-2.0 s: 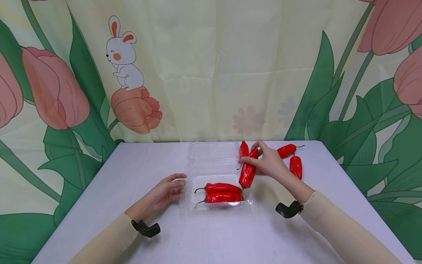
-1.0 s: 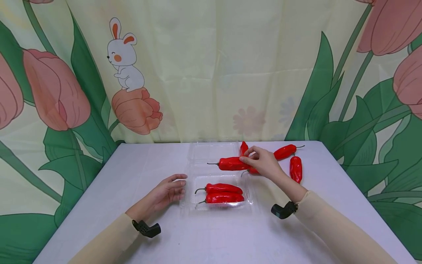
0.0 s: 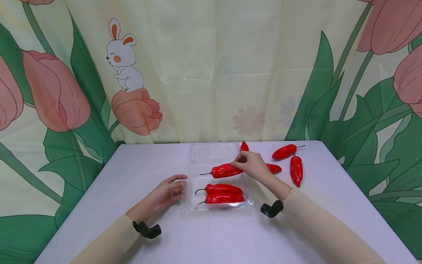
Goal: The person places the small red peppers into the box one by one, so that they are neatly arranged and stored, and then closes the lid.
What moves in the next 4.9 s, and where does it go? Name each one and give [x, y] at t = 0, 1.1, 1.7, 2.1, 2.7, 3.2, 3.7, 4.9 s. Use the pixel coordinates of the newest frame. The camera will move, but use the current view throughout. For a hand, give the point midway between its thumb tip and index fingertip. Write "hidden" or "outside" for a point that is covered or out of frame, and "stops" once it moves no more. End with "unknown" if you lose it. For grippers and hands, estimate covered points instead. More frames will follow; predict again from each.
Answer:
red pepper: [227, 171] [222, 178] [220, 179] [222, 178] stops
right hand: [236, 165] [228, 174] [227, 179] [227, 179] [230, 178] [233, 173] [242, 171] [274, 169]

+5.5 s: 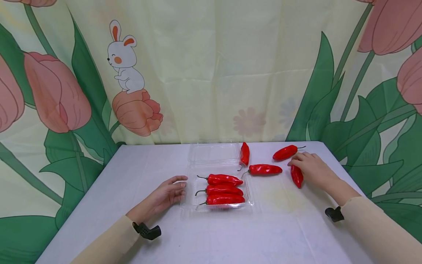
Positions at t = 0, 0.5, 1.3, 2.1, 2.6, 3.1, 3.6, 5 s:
red pepper: [297, 173] [297, 171] [294, 169] [294, 169] [294, 168] [293, 167] [292, 167] [281, 169]
right hand: [297, 174] [302, 173] [298, 171] [298, 172] [299, 172] [298, 171] [297, 171] [284, 170]

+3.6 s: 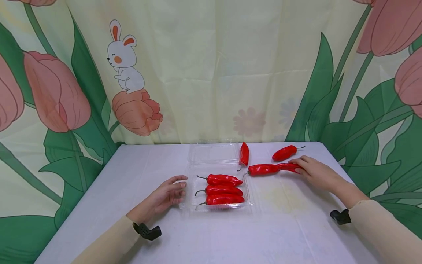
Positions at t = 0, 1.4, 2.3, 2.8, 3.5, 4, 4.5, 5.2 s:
red pepper: [291, 167] [280, 169] [282, 160] [285, 155] [286, 152] [277, 152] [268, 155] [260, 159]
right hand: [296, 171] [283, 170] [285, 158] [289, 150] [294, 145] [288, 154] [280, 156] [271, 160]

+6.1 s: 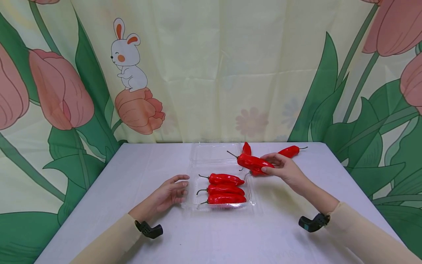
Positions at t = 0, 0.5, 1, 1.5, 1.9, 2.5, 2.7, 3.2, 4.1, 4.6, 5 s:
red pepper: [254, 164] [248, 167] [239, 175] [232, 180] [228, 187] [229, 193] [229, 195] [226, 197] stops
right hand: [265, 163] [258, 168] [248, 175] [241, 180] [237, 186] [236, 192] [235, 194] [233, 196] [240, 186] [260, 167] [265, 166]

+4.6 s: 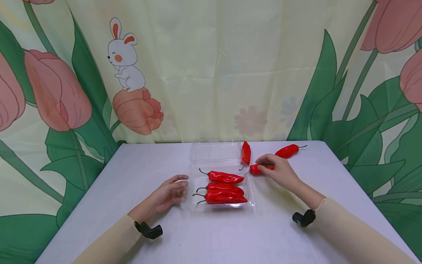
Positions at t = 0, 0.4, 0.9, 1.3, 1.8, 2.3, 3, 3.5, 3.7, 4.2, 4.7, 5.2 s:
red pepper: [264, 169] [264, 169] [265, 168] [265, 167] [266, 168] [266, 167] [267, 166] [265, 164] [263, 164] [256, 164] [249, 166] [240, 166]
right hand: [260, 166] [265, 165] [266, 169] [267, 169] [269, 168] [270, 166] [272, 165] [270, 162] [268, 162] [261, 162] [254, 164] [246, 167]

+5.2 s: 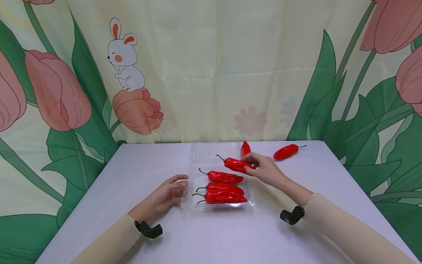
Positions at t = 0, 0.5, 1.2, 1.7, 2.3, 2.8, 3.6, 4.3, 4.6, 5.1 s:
red pepper: [239, 166] [229, 170] [225, 179] [226, 186] stops
right hand: [246, 166] [235, 170] [231, 180] [233, 178] [239, 170] [251, 162] [280, 156] [296, 155] [295, 155] [290, 155]

